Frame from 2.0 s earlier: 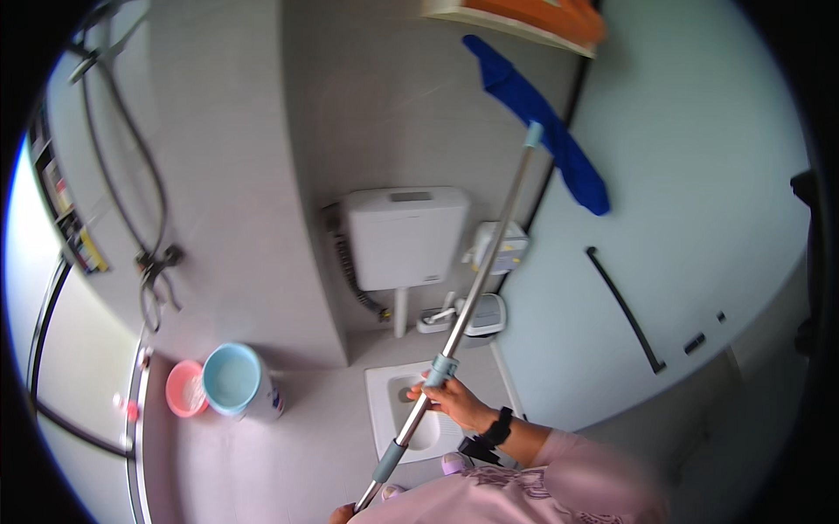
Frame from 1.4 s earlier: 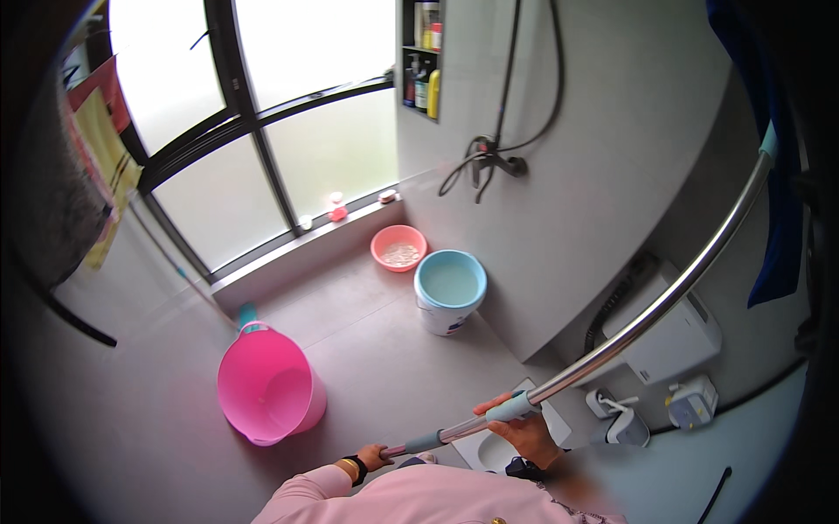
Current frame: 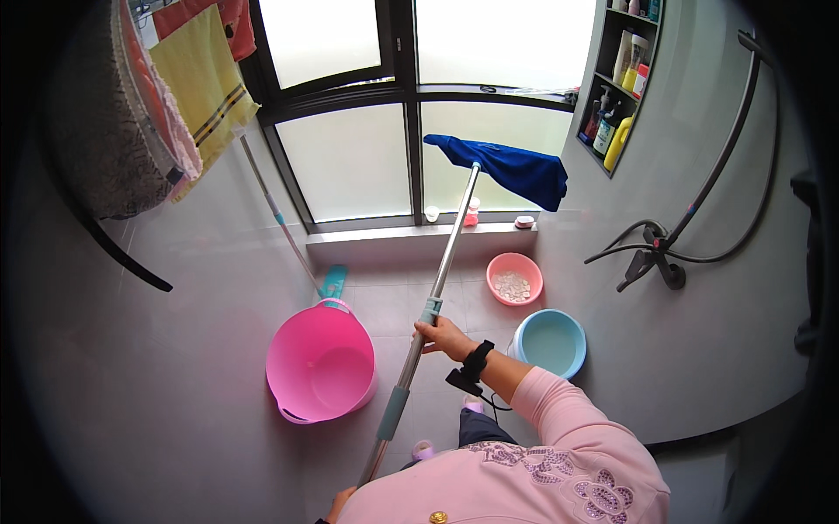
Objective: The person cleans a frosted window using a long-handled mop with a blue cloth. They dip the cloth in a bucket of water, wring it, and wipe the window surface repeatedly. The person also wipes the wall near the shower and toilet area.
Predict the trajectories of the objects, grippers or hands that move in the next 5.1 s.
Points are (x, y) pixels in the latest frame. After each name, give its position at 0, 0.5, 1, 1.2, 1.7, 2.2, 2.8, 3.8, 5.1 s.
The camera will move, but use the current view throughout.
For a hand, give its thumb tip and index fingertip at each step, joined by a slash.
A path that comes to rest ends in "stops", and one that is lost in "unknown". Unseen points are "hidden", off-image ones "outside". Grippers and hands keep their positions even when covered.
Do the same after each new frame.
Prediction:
long-handled metal squeegee mop: (431, 308) (462, 217) (460, 218) (460, 218) (461, 207) (458, 241) (465, 237) (498, 207) (499, 176)
blue cloth: (505, 166) (488, 109) (496, 107) (489, 107) (485, 102) (484, 145) (488, 149) (520, 136) (512, 153)
left hand: (372, 490)/(368, 490) (424, 405)/(418, 412) (416, 407)/(412, 412) (412, 402)/(403, 410) (415, 378)/(404, 387) (408, 394)/(387, 402) (413, 385)/(402, 391) (418, 319)/(408, 329) (450, 193)/(452, 204)
right hand: (416, 321)/(417, 327) (451, 227)/(451, 232) (455, 217)/(449, 220) (454, 222)/(448, 226) (452, 218)/(448, 222) (449, 246)/(447, 252) (455, 244)/(455, 251) (489, 210)/(486, 219) (488, 201)/(487, 207)

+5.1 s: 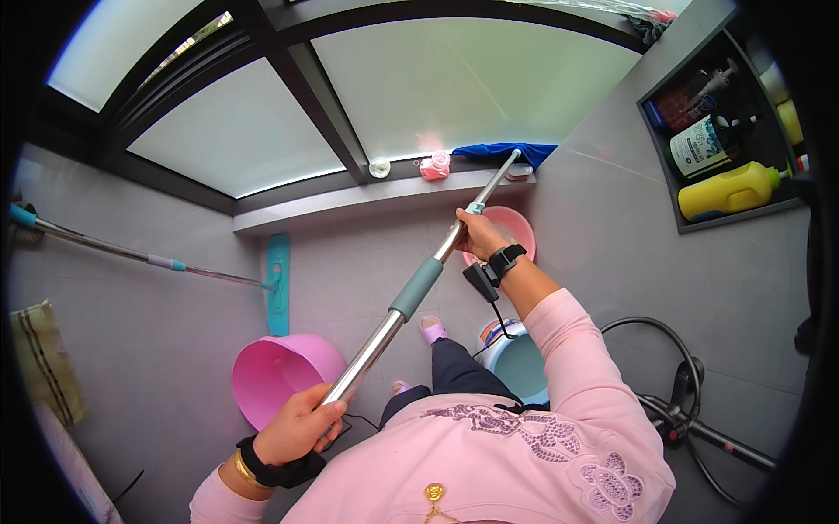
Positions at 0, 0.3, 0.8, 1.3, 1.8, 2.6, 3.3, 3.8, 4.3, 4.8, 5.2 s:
long-handled metal squeegee mop: (473, 210) (453, 228) (265, 347) (300, 342) (333, 294) (331, 248) (312, 294) (322, 384) (226, 424) (159, 381) (184, 368)
blue cloth: (507, 151) (502, 154) (325, 224) (350, 187) (387, 181) (388, 161) (361, 161) (356, 180) (162, 266) (100, 252) (126, 211)
left hand: (343, 404)/(353, 406) (295, 458)/(307, 449) outside outside (252, 498)/(258, 496) (205, 464)/(214, 467) (236, 512)/(235, 497) (295, 516)/(287, 520) outside outside (261, 523)/outside
right hand: (457, 210)/(454, 219) (436, 222)/(430, 234) (264, 339)/(255, 352) (292, 346)/(293, 354) (333, 291)/(331, 304) (333, 251)/(330, 266) (310, 303)/(310, 315) (304, 412)/(303, 416) (224, 452)/(224, 450) (161, 398)/(170, 398) (183, 390)/(192, 391)

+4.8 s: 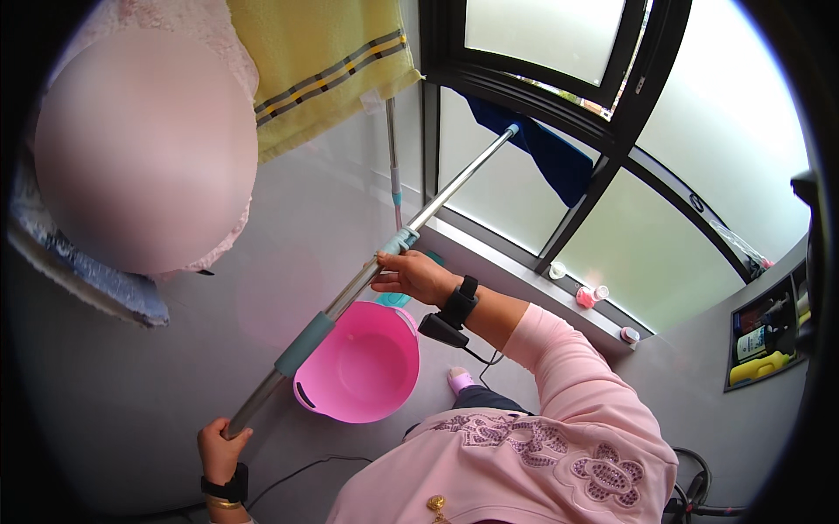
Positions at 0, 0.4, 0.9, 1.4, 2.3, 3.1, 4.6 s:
long-handled metal squeegee mop: (402, 241) (399, 260) (420, 274) (443, 273) (442, 288) (461, 290) (351, 424)
blue cloth: (531, 138) (510, 136) (489, 184) (481, 211) (530, 159) (491, 217) (515, 281)
left hand: (249, 432)/(231, 438) (276, 444)/(259, 451) (314, 438)/(295, 444) (375, 414)/(360, 411) (324, 487)/(314, 480) (402, 435)/(388, 436) (347, 450)/(329, 424)
right hand: (381, 253)/(374, 263) (384, 271)/(379, 280) (407, 285)/(402, 295) (434, 287)/(429, 293) (430, 302)/(423, 307) (453, 304)/(448, 310) (402, 381)/(402, 370)

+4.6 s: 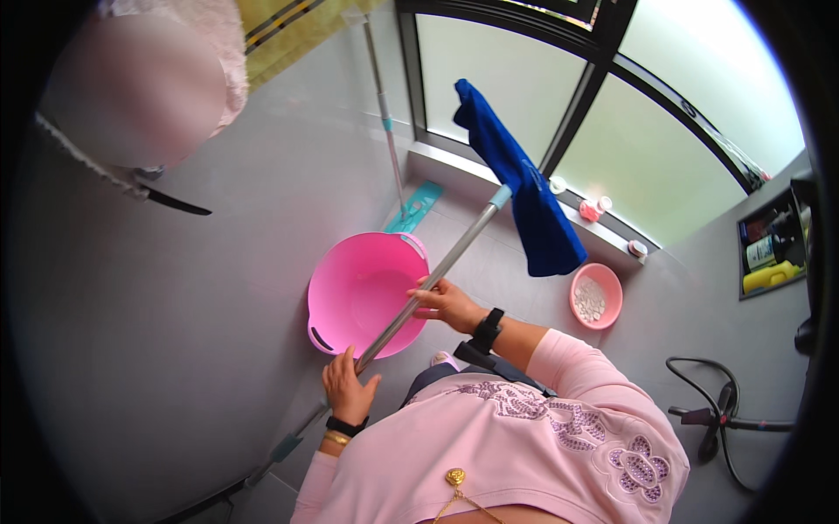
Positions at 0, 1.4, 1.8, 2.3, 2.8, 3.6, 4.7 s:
long-handled metal squeegee mop: (374, 348) (473, 353) (461, 314) (468, 311) (471, 317) (531, 294) (676, 260)
blue cloth: (520, 177) (645, 298) (645, 281) (650, 275) (654, 309) (658, 358) (643, 408)
left hand: (374, 381)/(351, 354) (465, 368)/(456, 365) (447, 330)/(444, 320) (451, 327)/(448, 321) (455, 333)/(452, 329) (491, 332)/(476, 333) (654, 308)/(657, 300)
right hand: (420, 291)/(419, 282) (683, 355)/(680, 346) (692, 335)/(690, 333) (696, 352)/(698, 350) (699, 339)/(709, 334) (674, 363)/(672, 353) (666, 410)/(667, 403)

